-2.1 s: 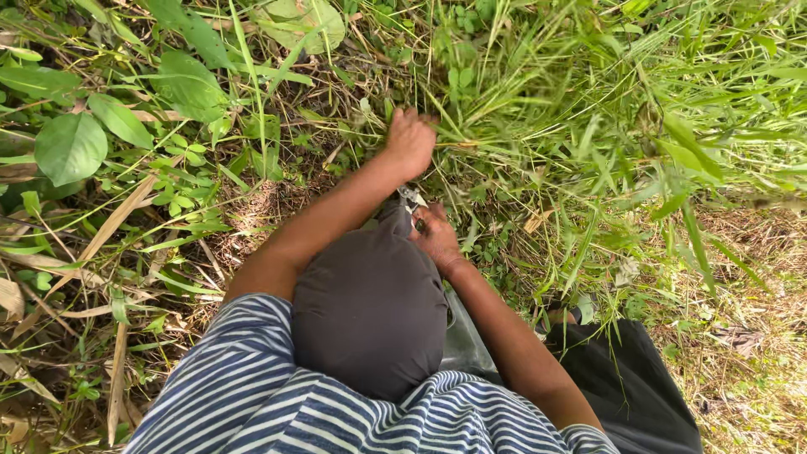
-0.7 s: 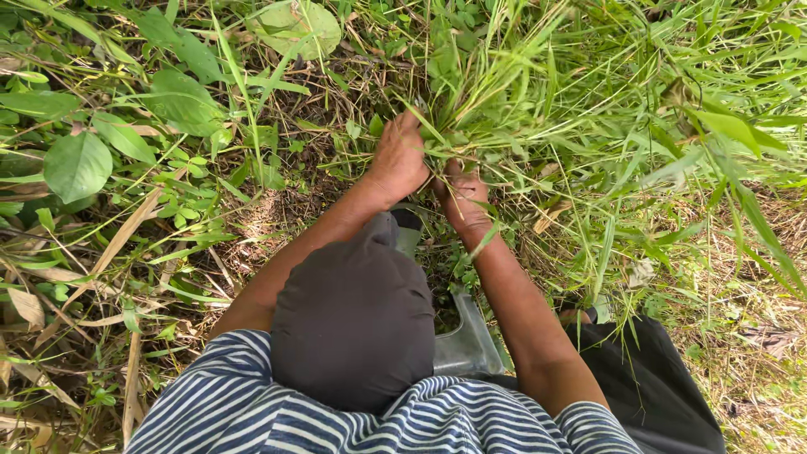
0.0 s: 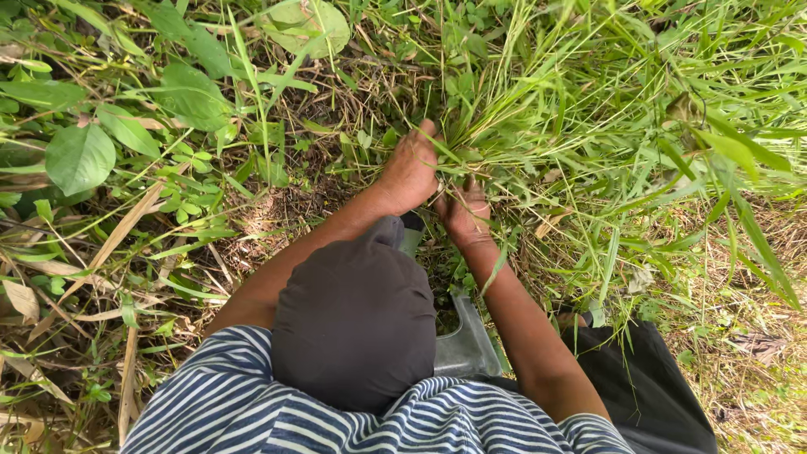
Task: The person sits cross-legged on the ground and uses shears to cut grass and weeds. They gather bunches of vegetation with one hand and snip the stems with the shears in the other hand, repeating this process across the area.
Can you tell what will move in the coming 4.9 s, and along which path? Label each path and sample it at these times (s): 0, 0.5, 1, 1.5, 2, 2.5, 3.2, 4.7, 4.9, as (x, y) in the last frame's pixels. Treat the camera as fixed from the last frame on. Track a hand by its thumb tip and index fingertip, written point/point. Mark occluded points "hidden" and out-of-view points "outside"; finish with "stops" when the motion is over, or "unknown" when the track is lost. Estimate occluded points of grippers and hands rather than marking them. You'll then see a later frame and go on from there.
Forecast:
white-handled shears: hidden (406, 120) (475, 201) (453, 171) (407, 142) (427, 163) (425, 165) hidden hidden
bunch of long grass: (479, 116) (484, 120) (490, 67) (473, 34) (455, 34) (493, 41) (507, 43) hidden hidden
left hand: (432, 166)/(437, 153) (437, 167)/(434, 161) (481, 117)/(464, 102) (473, 80)/(440, 72) (474, 62)/(439, 64) (507, 76)/(473, 76) (506, 88)/(475, 75) outside unknown
right hand: (439, 194)/(450, 176) (419, 182)/(422, 166) (464, 219)/(463, 225) (453, 211)/(463, 204) (410, 165)/(411, 155) (428, 184)/(427, 184) (421, 178)/(422, 163) unknown

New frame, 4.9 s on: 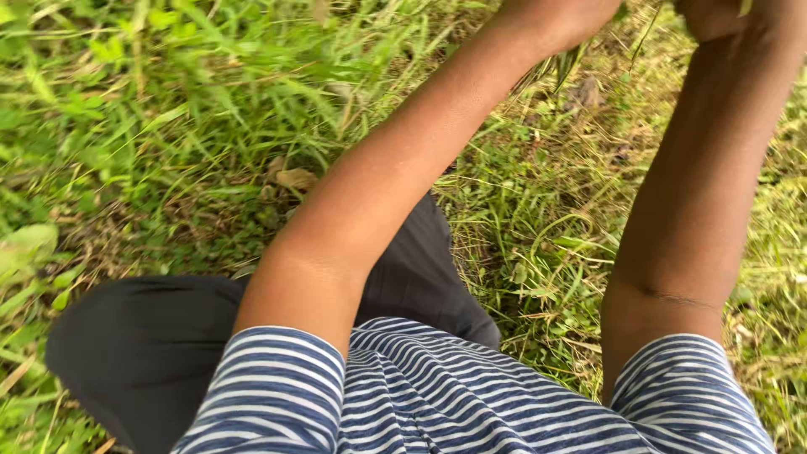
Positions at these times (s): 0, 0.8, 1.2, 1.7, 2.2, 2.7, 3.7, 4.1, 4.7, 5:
white-handled shears: hidden (567, 133) (456, 106) (394, 234) (392, 215) (341, 173) (329, 162) (339, 178) (326, 175) (351, 181)
bunch of grass and weeds: hidden hidden (387, 98) (387, 98) (386, 111) (349, 96) (336, 88) (326, 82) (331, 88) (332, 84)

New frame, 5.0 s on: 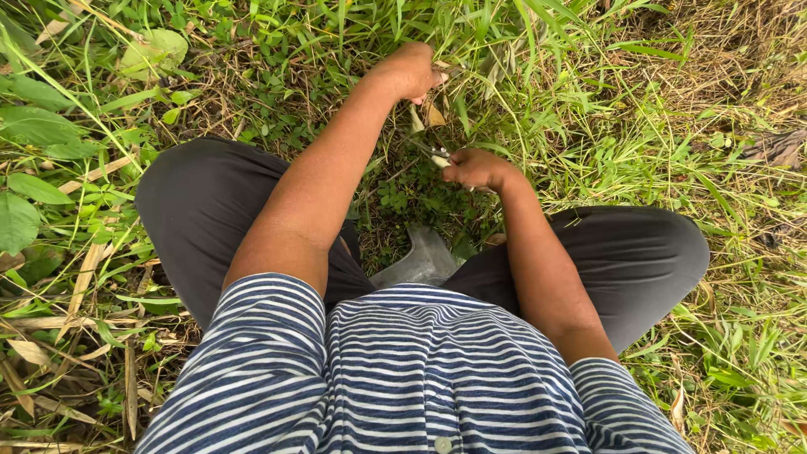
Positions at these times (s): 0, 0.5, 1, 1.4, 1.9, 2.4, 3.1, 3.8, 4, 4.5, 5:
white-handled shears: (438, 155) (413, 146) (429, 121) (439, 118) (431, 99) (418, 89) (386, 96) (394, 128) (391, 128) (351, 91) (350, 72)
bunch of grass and weeds: (467, 53) (462, 53) (457, 45) (435, 14) (463, 28) (443, 10) (433, 2) (400, 40) (384, 17) outside outside
left hand: (443, 78)/(424, 80) (442, 81)/(417, 80) (431, 73)/(412, 67) (404, 45)/(386, 37) (420, 49)/(410, 41) (400, 22)/(394, 31) (402, 19)/(390, 18) (347, 108)/(336, 81) (348, 79)/(337, 76) (346, 50)/(334, 52) (313, 19)/(315, 20)
right hand: (443, 177)/(447, 174) (420, 168)/(421, 156) (435, 156)/(444, 142) (440, 156)/(449, 135) (436, 133)/(448, 115) (425, 134)/(434, 116) (387, 121)/(401, 113) (395, 149)/(406, 140) (396, 153)/(406, 143) (360, 132)/(367, 112) (359, 121)/(366, 103)

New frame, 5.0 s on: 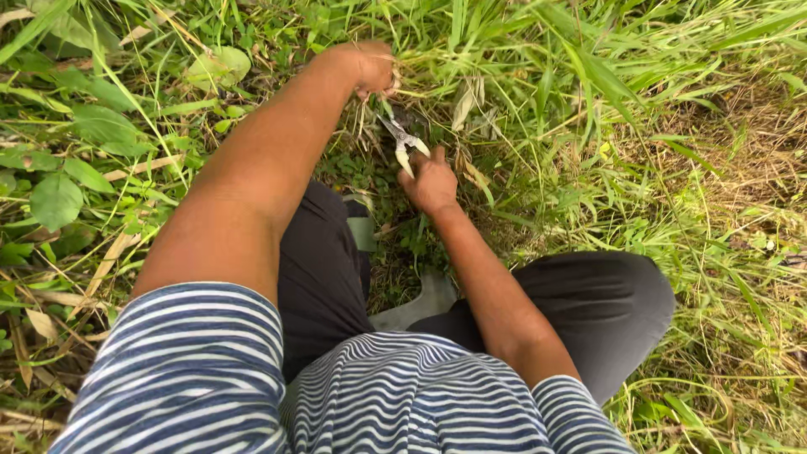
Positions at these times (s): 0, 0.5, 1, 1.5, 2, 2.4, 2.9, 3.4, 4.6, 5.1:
white-handled shears: (402, 140) (384, 125) (372, 141) (369, 143) (380, 122) (377, 126) (391, 163) (388, 186) (361, 182) (347, 94)
bunch of grass and weeds: (451, 66) (450, 67) (447, 43) (445, 44) (443, 47) (447, 57) (436, 39) (399, 35) (399, 71) (392, 7)
left hand: (381, 93)/(381, 94) (385, 92)/(389, 97) (376, 67)/(382, 71) (376, 67)/(382, 74) (377, 76)/(387, 71) (382, 84)/(387, 90) (353, 59)/(351, 58) (311, 57)/(308, 47) (329, 100)/(329, 96) (317, 29)/(314, 23)
right hand: (401, 183)/(411, 168) (381, 155)/(391, 139) (378, 177)/(387, 160) (369, 166)/(375, 155) (379, 158)/(391, 145) (377, 152)/(380, 134) (391, 192)/(402, 177) (392, 214)/(400, 200) (362, 202)/(372, 206) (348, 128)/(361, 122)

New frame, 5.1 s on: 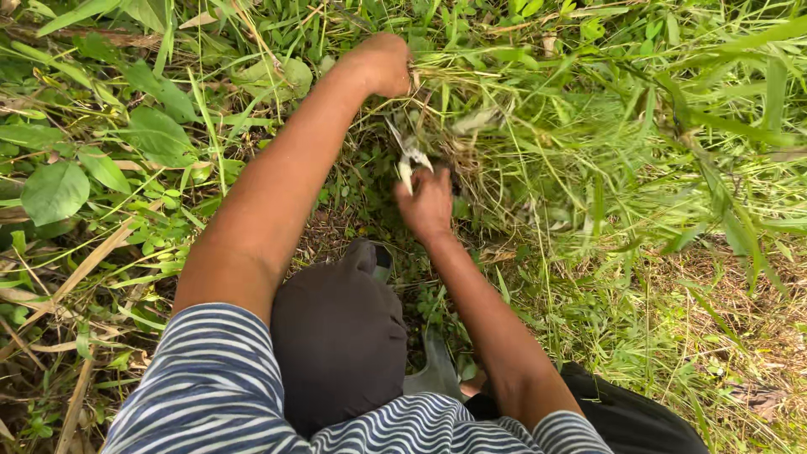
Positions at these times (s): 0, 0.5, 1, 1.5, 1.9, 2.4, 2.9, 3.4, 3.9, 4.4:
white-handled shears: (409, 153) (370, 83) (382, 126) (390, 130) (394, 134) (416, 185) (411, 187) (401, 154) (391, 121) (380, 88)
bunch of grass and weeds: (479, 86) (477, 122) (478, 152) (485, 152) (487, 156) (483, 135) (485, 139) (481, 144) (481, 139) (477, 127)
left hand: (397, 82)/(395, 74) (403, 119)/(407, 98) (413, 151)/(417, 142) (420, 156)/(425, 146) (420, 160)/(425, 151) (400, 140)/(411, 78) (412, 130)/(417, 120) (412, 143)/(413, 129) (413, 149)/(415, 130) (419, 142)/(422, 118)
right hand: (400, 187)/(414, 183) (384, 155)/(390, 143) (396, 192)/(405, 175) (397, 176)/(407, 163) (405, 165)/(410, 153) (407, 206)/(424, 204) (405, 206)/(419, 199) (395, 160)/(398, 154) (407, 159)/(408, 156) (399, 145)/(400, 142)

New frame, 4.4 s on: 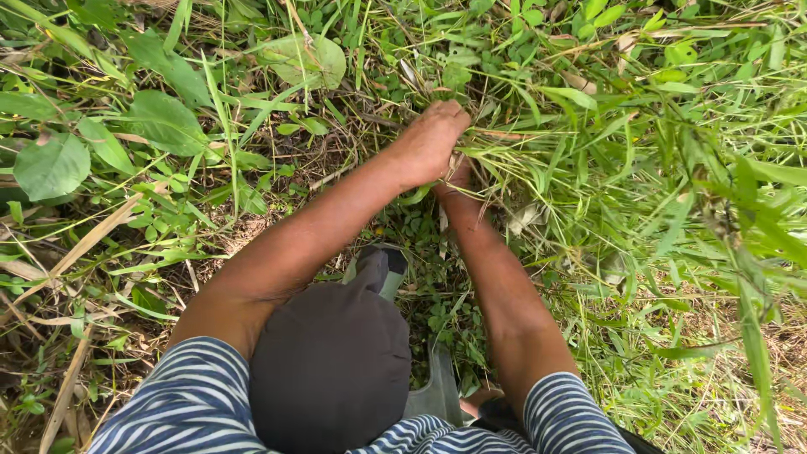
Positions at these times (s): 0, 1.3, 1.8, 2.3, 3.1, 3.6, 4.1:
white-handled shears: (416, 86) hidden (426, 198) (423, 117) (418, 114) (415, 112) (398, 100)
bunch of grass and weeds: (517, 149) (520, 168) (507, 168) (512, 178) (515, 173) (510, 177) (513, 167)
left hand: (453, 155)/(461, 131) (445, 152)/(453, 133) (427, 170)/(437, 145) (438, 167)/(450, 149) (432, 172)/(448, 150) (428, 176)/(448, 150) (433, 169)/(454, 144)
right hand: (426, 148)/(427, 145) (433, 180)/(431, 170) (417, 208)/(430, 199) (420, 197)/(430, 178) (429, 197)/(436, 183) (425, 184)/(430, 170) (422, 178)/(429, 163)

